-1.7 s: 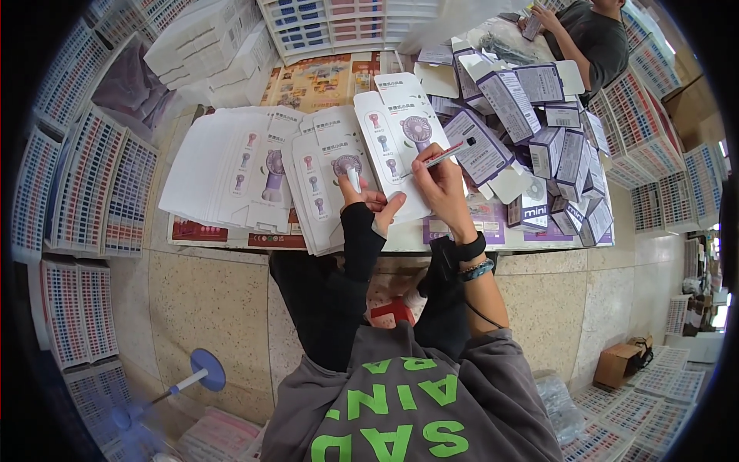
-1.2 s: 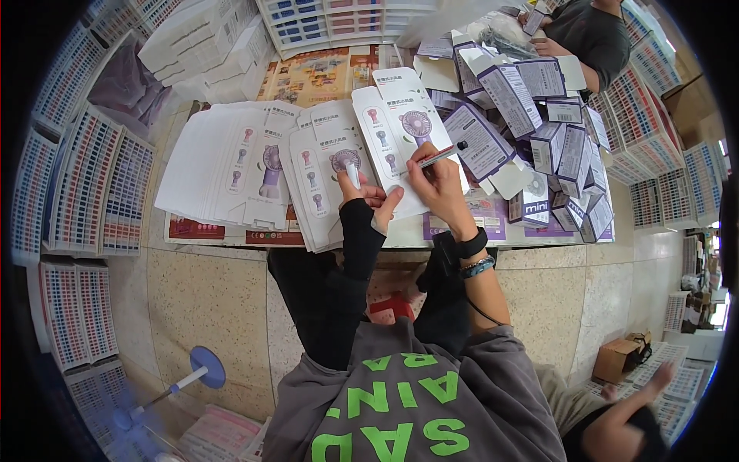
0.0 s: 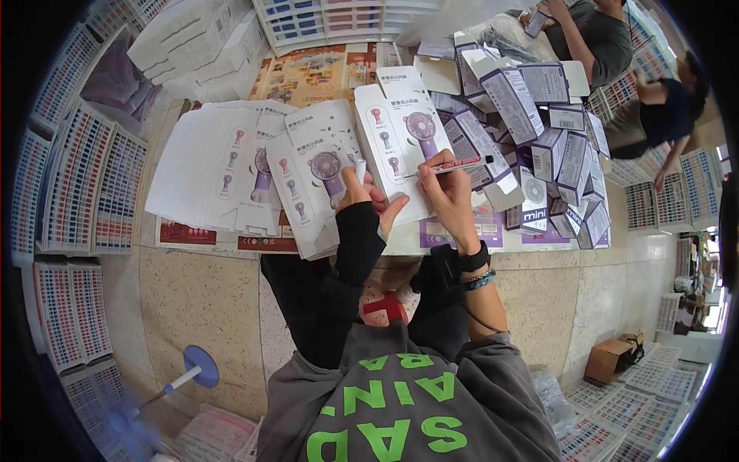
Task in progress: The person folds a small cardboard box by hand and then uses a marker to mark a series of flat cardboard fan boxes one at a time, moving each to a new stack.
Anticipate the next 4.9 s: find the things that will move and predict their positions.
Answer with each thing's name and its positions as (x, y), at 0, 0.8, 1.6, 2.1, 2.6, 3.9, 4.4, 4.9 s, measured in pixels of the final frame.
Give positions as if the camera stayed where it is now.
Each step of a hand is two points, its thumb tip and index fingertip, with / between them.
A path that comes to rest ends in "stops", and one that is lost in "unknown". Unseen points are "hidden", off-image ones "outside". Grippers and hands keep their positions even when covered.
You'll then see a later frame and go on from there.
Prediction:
red and white marker: (455, 166) (469, 154) (472, 166) (456, 162) (465, 164) (454, 164) (463, 161) (499, 161)
white marker cap: (360, 172) (344, 176) (270, 234) (275, 226) (359, 188) (333, 196) (365, 169) (287, 204)
flat white fan box: (409, 136) (400, 141) (332, 175) (333, 175) (333, 175) (333, 175) (333, 175) hidden
flat white fan box: hidden hidden hidden hidden hidden (408, 142) (408, 142) (359, 167)
left hand: (405, 198)/(366, 176) (389, 192)/(352, 176) (312, 233)/(281, 229) (311, 226)/(284, 224) (395, 207)/(362, 192) (361, 211)/(328, 191) (407, 201)/(364, 173) (335, 219)/(292, 192)
right hand: (426, 168)/(425, 175) (444, 150)/(437, 153) (441, 162)/(437, 162) (425, 165)/(424, 170) (436, 162)/(434, 168) (425, 167)/(425, 172) (433, 162)/(431, 165) (473, 155)/(464, 154)

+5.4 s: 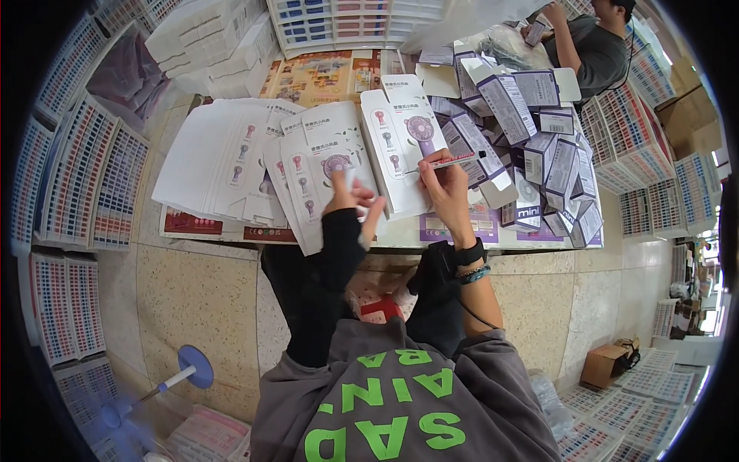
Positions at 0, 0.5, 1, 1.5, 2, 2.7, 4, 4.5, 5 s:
red and white marker: (451, 161) (467, 160) (491, 162) (473, 159) (449, 161) (452, 155) (464, 156) (451, 156) (439, 164)
white marker cap: (350, 179) (368, 174) (312, 193) (262, 234) (272, 227) (362, 175) (364, 177) (276, 228) (331, 211)
flat white fan box: (408, 141) (408, 141) (392, 156) (346, 181) (336, 172) (336, 172) hidden hidden hidden
flat white fan box: hidden hidden hidden hidden hidden hidden (408, 144) (335, 170) (325, 174)
left hand: (382, 200)/(349, 177) (408, 202)/(371, 178) (355, 202)/(325, 191) (295, 235)/(271, 230) (311, 228)/(277, 222) (399, 201)/(366, 179) (397, 198)/(367, 182) (303, 223)/(283, 220) (361, 221)/(327, 204)
right hand: (423, 163)/(423, 167) (436, 159)/(432, 162) (470, 155)/(460, 155) (446, 154)/(440, 156) (423, 163)/(422, 171) (430, 154)/(426, 160) (434, 156)/(431, 161) (422, 160)/(421, 166) (417, 167)/(418, 171)

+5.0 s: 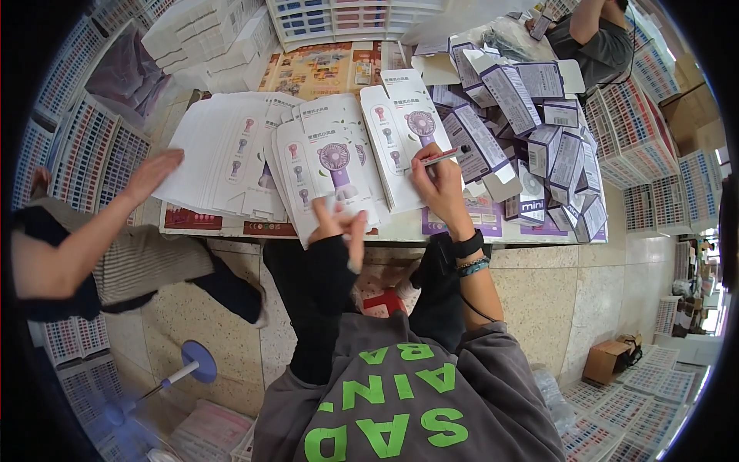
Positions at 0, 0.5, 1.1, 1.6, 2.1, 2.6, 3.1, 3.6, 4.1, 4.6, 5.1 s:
red and white marker: (440, 157) (473, 152) (449, 155) (440, 157) (485, 155) (450, 152) (455, 158) (442, 159) (473, 149) (456, 156) (470, 150)
white marker cap: (330, 206) (343, 170) (275, 208) (275, 220) (364, 160) (265, 214) (336, 204) (366, 169) (269, 214) (272, 216) (375, 165)
flat white fan box: (408, 136) (399, 142) (318, 160) (330, 164) (330, 164) hidden hidden hidden hidden hidden hidden
flat white fan box: hidden hidden (407, 137) (407, 137) (404, 136) (319, 158) (314, 175) (314, 175) hidden hidden hidden
flat white fan box: hidden hidden hidden hidden hidden (396, 138) (396, 138) (396, 138) (330, 160) (335, 141) (335, 141)
left hand: (361, 215)/(327, 198) (374, 181)/(344, 164) (298, 211)/(281, 205) (312, 223)/(273, 210) (397, 180)/(360, 155) (298, 208)/(273, 206) (362, 216)/(336, 197) (396, 185)/(369, 166) (312, 217)/(275, 202) (327, 203)/(293, 190) (413, 192)/(375, 170)
right hand: (418, 160)/(418, 164) (450, 148)/(443, 151) (419, 158)/(419, 162) (417, 161)/(419, 164) (464, 145)/(455, 142) (424, 151)/(420, 150) (425, 156)/(423, 161) (417, 160)/(416, 161) (456, 143)/(449, 144) (426, 158)/(426, 163) (451, 145)/(443, 147)

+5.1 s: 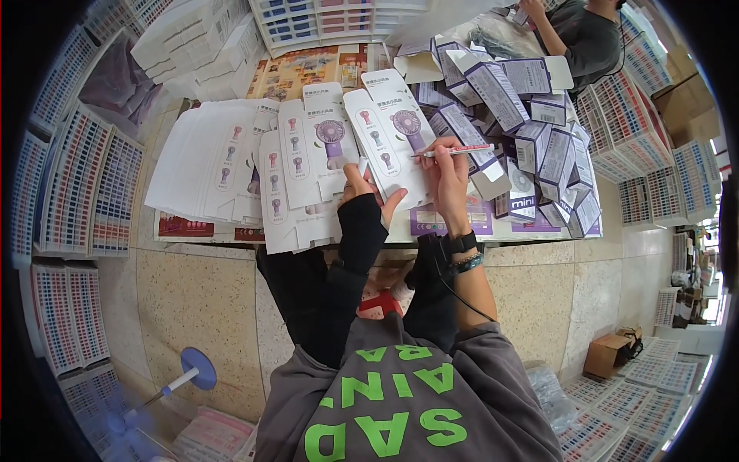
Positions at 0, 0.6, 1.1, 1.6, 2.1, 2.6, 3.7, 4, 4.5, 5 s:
red and white marker: (457, 149) (469, 153) (445, 158) (465, 159) (465, 155) (440, 159) (448, 153) (440, 160) (478, 162) (445, 158)
white marker cap: (363, 167) (241, 220) (250, 216) (373, 165) (266, 206) (256, 206) (241, 210) (314, 192) (339, 169) (244, 213)
flat white fan box: (395, 136) (324, 164) (323, 160) (323, 160) hidden hidden hidden hidden hidden hidden
flat white fan box: hidden (399, 136) (399, 136) (395, 138) (351, 157) (333, 161) (333, 161) (333, 161) (333, 161) hidden
flat white fan box: hidden hidden hidden hidden (402, 136) (402, 136) (290, 168) stops
flat white fan box: hidden hidden hidden hidden hidden hidden (397, 139) (397, 139) (389, 144) (319, 177)
left hand: (401, 193)/(363, 172) (288, 212)/(254, 211) (280, 215)/(254, 216) (405, 192)/(366, 167) (311, 207)/(275, 200) (311, 207)/(267, 201) (282, 214)/(239, 210) (349, 204)/(309, 189) (372, 192)/(332, 168) (282, 219)/(243, 211)
right hand: (437, 145)/(431, 147) (452, 149)/(444, 147) (417, 160)/(415, 163) (442, 154)/(438, 154) (445, 150)/(439, 149) (412, 161)/(413, 166) (419, 156)/(418, 158) (411, 163)/(411, 167) (463, 155)/(457, 154) (415, 160)/(413, 164)

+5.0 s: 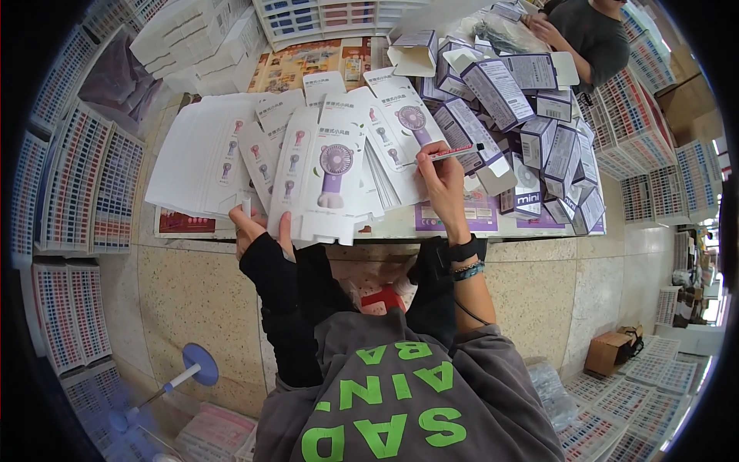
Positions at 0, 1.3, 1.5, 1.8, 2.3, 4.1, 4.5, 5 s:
red and white marker: (450, 152) (494, 157) (472, 157) (450, 164) (466, 165) (491, 165) (469, 154) (456, 161)
white marker cap: (246, 208) (280, 175) (237, 211) (243, 218) (253, 230) (356, 161) (230, 200) (367, 182)
flat white fan box: (322, 171) (273, 163) hidden hidden hidden hidden hidden hidden
flat white fan box: (402, 133) (371, 114) (316, 138) (290, 162) (321, 142) (321, 142) hidden hidden
flat white fan box: hidden hidden hidden hidden hidden (402, 137) (318, 154) (313, 158)
left hand: (284, 214)/(244, 207) (312, 180)/(287, 172) (278, 201)/(251, 198) (262, 218)/(229, 216) (288, 223)/(258, 220) (398, 180)/(358, 156) (279, 204)/(234, 190) (395, 202)/(364, 178)
right hand: (420, 155)/(418, 158) (488, 152)/(478, 140) (453, 152)/(451, 150) (428, 164)/(428, 165) (446, 161)/(443, 156) (482, 158)/(475, 153) (451, 151)/(446, 150) (436, 161)/(433, 161)

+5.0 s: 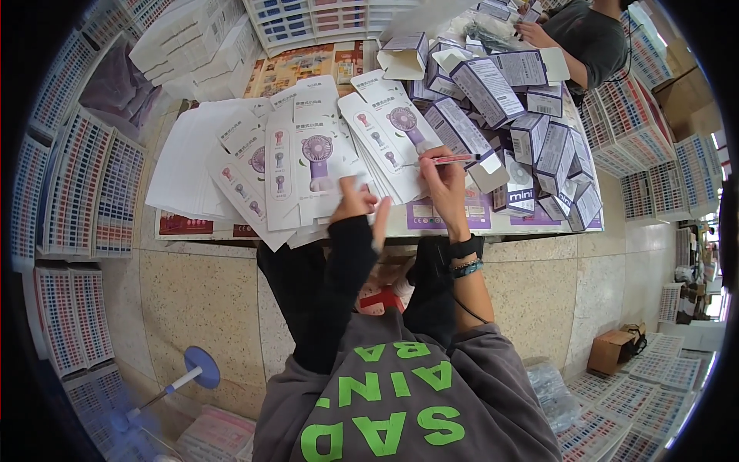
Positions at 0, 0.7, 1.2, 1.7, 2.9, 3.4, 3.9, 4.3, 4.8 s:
red and white marker: (447, 159) (482, 165) (443, 158) (462, 166) (461, 159) (480, 161) (436, 200) (437, 204) (420, 187)
white marker cap: (359, 182) (329, 158) (261, 198) (380, 167) (387, 170) (344, 174) (346, 168) (320, 154) (240, 180)
flat white fan box: (394, 133) (386, 136) (304, 151) (304, 151) hidden hidden hidden hidden hidden
flat white fan box: hidden hidden (393, 136) (391, 137) (310, 165) (310, 165) (310, 165) (310, 165) hidden
flat white fan box: hidden hidden hidden hidden (393, 140) (393, 140) (395, 142) (390, 138) (289, 149)
left hand: (387, 201)/(356, 179) (366, 176)/(333, 160) (296, 204)/(259, 192) (410, 195)/(374, 175) (410, 198)/(374, 175) (374, 191)/(356, 179) (373, 181)/(352, 172) (358, 158)/(329, 151) (276, 195)/(242, 179)
right hand: (427, 160)/(424, 160) (474, 159)/(465, 157) (421, 159)/(419, 162) (451, 161)/(442, 160) (445, 155)/(438, 155) (466, 157)/(455, 152) (435, 194)/(423, 180) (432, 193)/(424, 181) (404, 196)/(408, 164)

